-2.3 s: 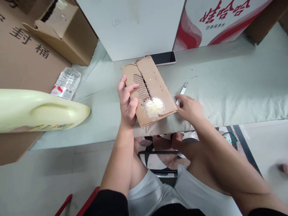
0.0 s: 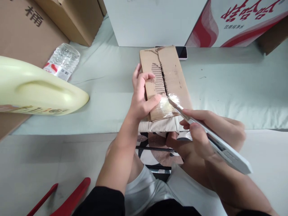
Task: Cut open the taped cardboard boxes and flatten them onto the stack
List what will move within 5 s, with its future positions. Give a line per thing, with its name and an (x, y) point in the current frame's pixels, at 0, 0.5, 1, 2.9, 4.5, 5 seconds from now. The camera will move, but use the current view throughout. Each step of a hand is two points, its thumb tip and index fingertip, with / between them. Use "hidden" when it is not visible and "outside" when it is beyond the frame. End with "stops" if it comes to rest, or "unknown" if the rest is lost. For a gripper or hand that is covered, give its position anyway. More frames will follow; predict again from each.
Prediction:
white utility knife: (211, 136) (214, 140) (253, 124) hidden hidden hidden
small cardboard box with torn patch: hidden hidden (186, 75) (247, 90) (248, 70) hidden
left hand: (160, 98)/(153, 79) (157, 96)/(152, 82) (155, 96)/(148, 75) (139, 89)/(142, 91) (150, 93)/(143, 92) unknown
right hand: (182, 128)/(179, 119) (191, 125)/(184, 121) (247, 115)/(227, 107) (209, 85)/(204, 91) (194, 96)/(192, 87) (213, 92)/(195, 90)

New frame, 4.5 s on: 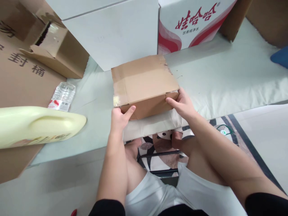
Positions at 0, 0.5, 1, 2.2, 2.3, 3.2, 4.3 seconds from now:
small cardboard box with torn patch: (144, 87) (144, 103) (136, 104) (131, 84) (131, 85) outside outside
right hand: (167, 97)/(167, 89) (181, 90)/(172, 91) (175, 92)/(170, 87) (162, 99)/(162, 95) (164, 97)/(162, 97) (277, 24)/(276, 28) (114, 93)/(113, 92)

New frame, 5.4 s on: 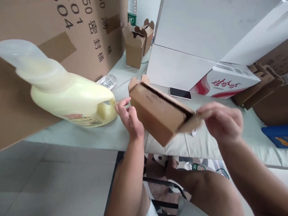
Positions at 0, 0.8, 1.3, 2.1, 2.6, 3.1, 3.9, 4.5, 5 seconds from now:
white utility knife: (194, 132) (194, 132) (194, 132) (194, 132) (194, 132) (194, 132) (194, 132) (221, 123) outside
small taped cardboard box: (160, 112) (169, 126) (172, 124) (162, 115) (178, 106) (194, 117) (181, 114) (185, 114) (189, 114)
left hand: (131, 107)/(132, 100) (162, 114)/(156, 112) (172, 114)/(164, 100) (153, 107)/(159, 100) (163, 105)/(167, 113) (174, 115)/(169, 113) (184, 127)/(190, 121) (191, 129)/(194, 122) (198, 130)/(196, 122)
right hand: (214, 111)/(202, 119) (213, 155)/(215, 138) (201, 138)/(219, 125) (200, 132)/(192, 124) (215, 152)/(220, 131) (219, 142)/(214, 135) (197, 128)/(193, 125) (218, 131)/(218, 125) outside/(281, 155)

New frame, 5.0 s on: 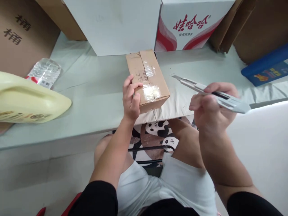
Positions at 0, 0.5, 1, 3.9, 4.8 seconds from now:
white utility knife: (212, 95) (195, 94) (184, 93) (205, 91) (175, 84)
small taped cardboard box: (148, 81) (147, 77) (148, 76) (153, 75) (139, 72)
left hand: (138, 95)/(142, 87) (138, 96)/(143, 87) (139, 96)/(143, 86) (142, 106)/(140, 81) unknown

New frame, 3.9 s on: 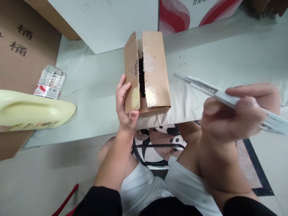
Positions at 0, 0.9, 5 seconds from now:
white utility knife: (232, 102) (180, 84) (180, 84)
small taped cardboard box: (147, 75) (135, 69) (157, 70)
right hand: (236, 93)/(219, 96) (164, 99)/(159, 100) (188, 102)/(186, 97)

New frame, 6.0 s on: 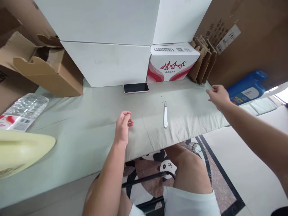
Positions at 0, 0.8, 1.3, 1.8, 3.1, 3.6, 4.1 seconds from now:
small cardboard box with notched flaps: (47, 71) (47, 71) (105, 106) (138, 142) (141, 134) stops
left hand: (130, 114)/(130, 116) (60, 136)/(67, 144) (25, 156)/(42, 155) (85, 137)/(83, 120) (79, 134)/(92, 127) (79, 131)/(91, 130) (100, 128)/(96, 113)
right hand: (205, 89)/(209, 86) (38, 132)/(40, 130) (93, 113)/(88, 116) unknown

